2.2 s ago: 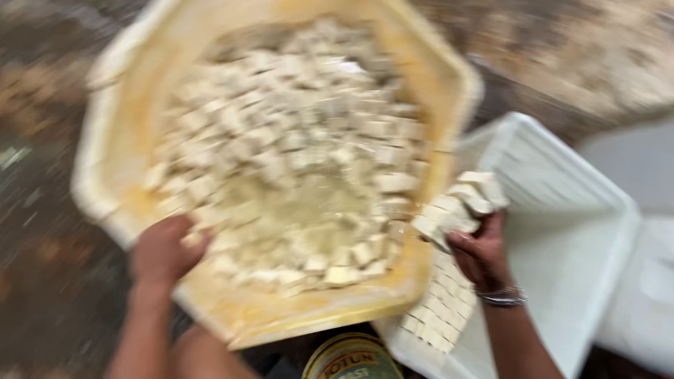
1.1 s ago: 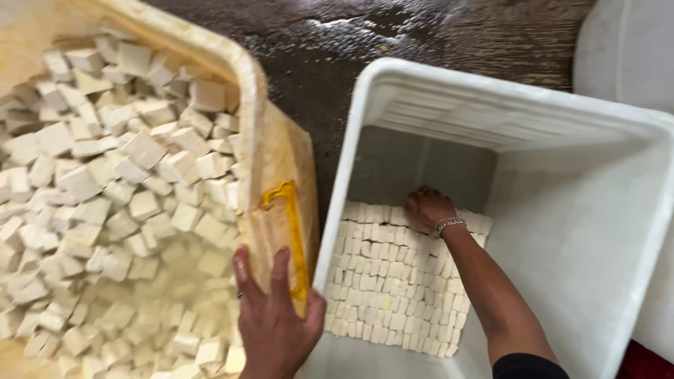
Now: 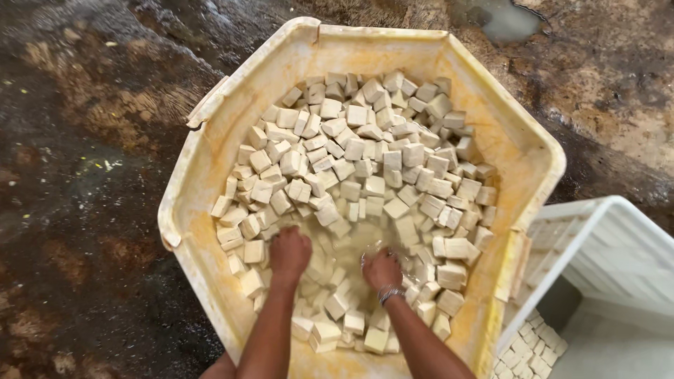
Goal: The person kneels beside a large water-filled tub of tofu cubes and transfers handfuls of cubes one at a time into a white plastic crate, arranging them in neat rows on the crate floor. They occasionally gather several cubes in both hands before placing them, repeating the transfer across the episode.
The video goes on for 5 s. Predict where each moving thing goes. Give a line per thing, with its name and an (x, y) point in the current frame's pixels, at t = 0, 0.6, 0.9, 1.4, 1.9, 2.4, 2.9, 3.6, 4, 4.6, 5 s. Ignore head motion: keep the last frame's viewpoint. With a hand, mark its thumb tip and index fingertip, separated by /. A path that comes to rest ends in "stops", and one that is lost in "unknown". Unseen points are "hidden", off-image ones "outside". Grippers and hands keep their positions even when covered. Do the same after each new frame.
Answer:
double handful of tofu cubes: hidden hidden hidden hidden (336, 254) (341, 248) (344, 248) (383, 254) outside (494, 376) (540, 367)
left hand: (306, 235)/(298, 229) (322, 220)/(297, 231) (315, 221)/(291, 231) (294, 219)/(298, 241) (291, 220)/(306, 229) (309, 223)/(318, 229) (318, 227)/(334, 236) (366, 210)/(359, 217) (628, 325)/(599, 324) (477, 331)/(462, 337) outside/(535, 376)
right hand: (365, 251)/(385, 249) (367, 244)/(372, 259) (369, 244)/(367, 250) (377, 241)/(378, 238) (386, 235)/(370, 241) (380, 234)/(367, 236) (371, 232)/(357, 237) (402, 227)/(382, 221) (623, 357)/(589, 328) (514, 373)/(483, 364) (568, 352)/(559, 350)

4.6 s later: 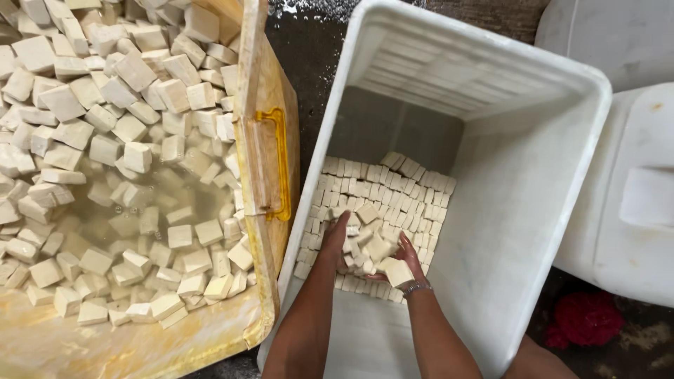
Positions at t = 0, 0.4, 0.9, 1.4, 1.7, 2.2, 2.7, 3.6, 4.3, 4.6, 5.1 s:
double handful of tofu cubes: (372, 244) (373, 228) hidden hidden hidden hidden hidden hidden hidden hidden hidden
double handful of tofu cubes: hidden hidden hidden hidden hidden (189, 194) (199, 203) (196, 211) (143, 142) (395, 191) (392, 246)
left hand: (351, 209)/(352, 217) (366, 246)/(375, 238) (128, 234)/(122, 232) (148, 210)/(139, 215) (122, 187)/(110, 191) (120, 174)/(146, 179) (139, 180)/(173, 182) (140, 188)/(172, 188) (91, 81)/(122, 140) (383, 140)/(374, 144) (377, 216)/(379, 234)
right hand: (401, 228)/(380, 230) (434, 187)/(431, 187) (189, 180)/(200, 180) (210, 190)/(228, 204) (215, 176)/(236, 187) (216, 185)/(233, 181) (229, 193)/(232, 181) (211, 169)/(220, 174) (223, 90)/(195, 95) (449, 169)/(411, 156) (425, 236)/(405, 236)

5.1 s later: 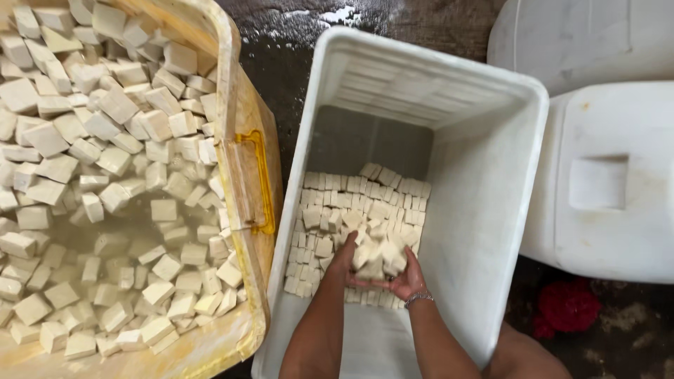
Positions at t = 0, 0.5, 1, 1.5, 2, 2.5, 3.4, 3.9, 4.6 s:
double handful of tofu cubes: (377, 254) (336, 270) hidden hidden hidden hidden hidden hidden hidden
double handful of tofu cubes: hidden hidden hidden hidden (177, 200) (179, 214) (174, 220) (171, 217) (167, 210)
left hand: (359, 226)/(363, 243) (301, 245)/(315, 230) (88, 244)/(87, 242) (135, 212)/(129, 222) (91, 199)/(124, 196) (89, 204)/(132, 199) (73, 224)/(98, 202) (78, 234)/(100, 211) (70, 229)/(101, 203)
right hand: (406, 241)/(389, 243) (401, 169)/(403, 161) (170, 203)/(191, 193) (196, 193)/(199, 201) (197, 190)/(206, 192) (203, 183)/(197, 189) (210, 178)/(191, 187) (209, 177)/(200, 175) (200, 171)/(185, 174)

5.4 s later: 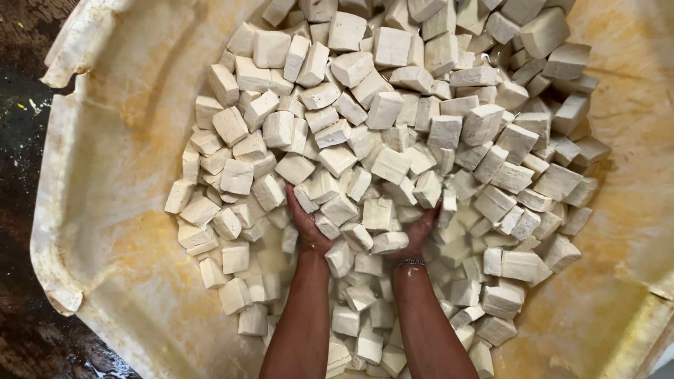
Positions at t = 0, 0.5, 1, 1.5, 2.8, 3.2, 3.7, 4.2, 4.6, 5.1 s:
double handful of tofu cubes: (363, 211) (371, 205) (370, 200) (386, 195) (453, 337) (449, 328) (449, 328) (449, 328) hidden hidden
single tofu cube: hidden hidden hidden hidden (545, 270) (545, 270) (545, 270) (545, 270) (522, 262) (534, 262)
small stack of tofu cubes: hidden hidden hidden hidden hidden hidden (536, 315) (531, 302) (517, 264) (530, 265)
left hand: (285, 186)/(310, 169) (284, 184)/(311, 163) (289, 178)/(324, 159) (292, 191)/(343, 155) (461, 326)/(452, 319) (671, 363)/(670, 334) (595, 261)/(599, 229) (614, 280)/(623, 246) (614, 286)/(626, 250) (609, 287)/(623, 252)
right hand: (441, 199)/(420, 181) (454, 191)/(433, 170) (457, 191)/(420, 173) (491, 195)/(454, 170) (507, 362)/(474, 341) (544, 360)/(527, 339) (533, 305)/(533, 300) (524, 292)/(532, 296) (501, 262)/(510, 250) (520, 268)/(528, 249)

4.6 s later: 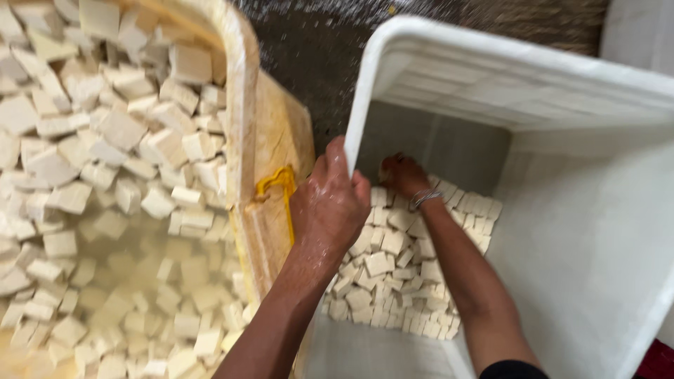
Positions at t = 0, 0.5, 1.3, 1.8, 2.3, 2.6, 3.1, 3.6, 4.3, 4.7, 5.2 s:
single tofu cube: (384, 175) (401, 166) (404, 175) (406, 181) (406, 181) (406, 181) (406, 181) (406, 181) hidden hidden hidden
small stack of tofu cubes: (394, 177) (408, 169) (419, 179) (426, 186) (426, 186) (426, 186) (426, 186) (426, 186) hidden hidden hidden
small stack of tofu cubes: hidden hidden hidden (407, 215) (411, 222) (397, 223) (385, 244) (383, 245) (388, 173) (377, 179) (394, 182)
left hand: (356, 176)/(339, 139) (357, 179)/(341, 142) (356, 174)/(339, 139) (352, 165)/(332, 144) (348, 161)/(327, 140) (350, 163)/(331, 149) (352, 162)/(331, 147) (350, 158)/(333, 146) (354, 168)/(336, 154) (352, 173)/(336, 153) (357, 168)/(338, 152)
right hand: (380, 184)/(384, 167) (400, 178)/(401, 156) (394, 184)/(397, 175) (407, 212)/(411, 194) (414, 233)/(420, 212) (401, 227)/(404, 213) (392, 254)/(387, 231) (376, 255)/(390, 227) (385, 192)/(393, 159) (375, 208)/(366, 170) (365, 246)/(362, 231)

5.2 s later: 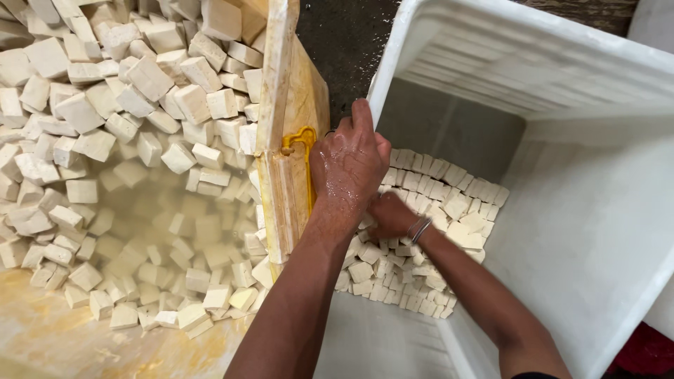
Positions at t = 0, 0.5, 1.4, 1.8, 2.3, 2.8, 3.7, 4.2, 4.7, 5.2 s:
small stack of tofu cubes: (368, 221) (356, 228) (386, 152) (391, 155) (397, 160) stops
small stack of tofu cubes: hidden hidden hidden hidden (437, 220) (426, 225) (424, 212) (463, 223) (460, 221) (472, 219)
left hand: (375, 137)/(359, 119) (371, 136)/(357, 120) (372, 143)/(358, 119) (368, 142)/(355, 112) (366, 134)/(350, 113) (364, 133)/(345, 109) (362, 135)/(345, 110) (367, 133)/(353, 115) stops
right hand: (371, 223)/(369, 208) (347, 235)/(354, 216) (361, 160)/(365, 149) (352, 150)/(358, 142) (448, 208)/(441, 194) (422, 222)/(437, 209) (416, 217)/(434, 201) (448, 225)/(477, 211) (445, 236)/(477, 210) (456, 228)/(482, 205)

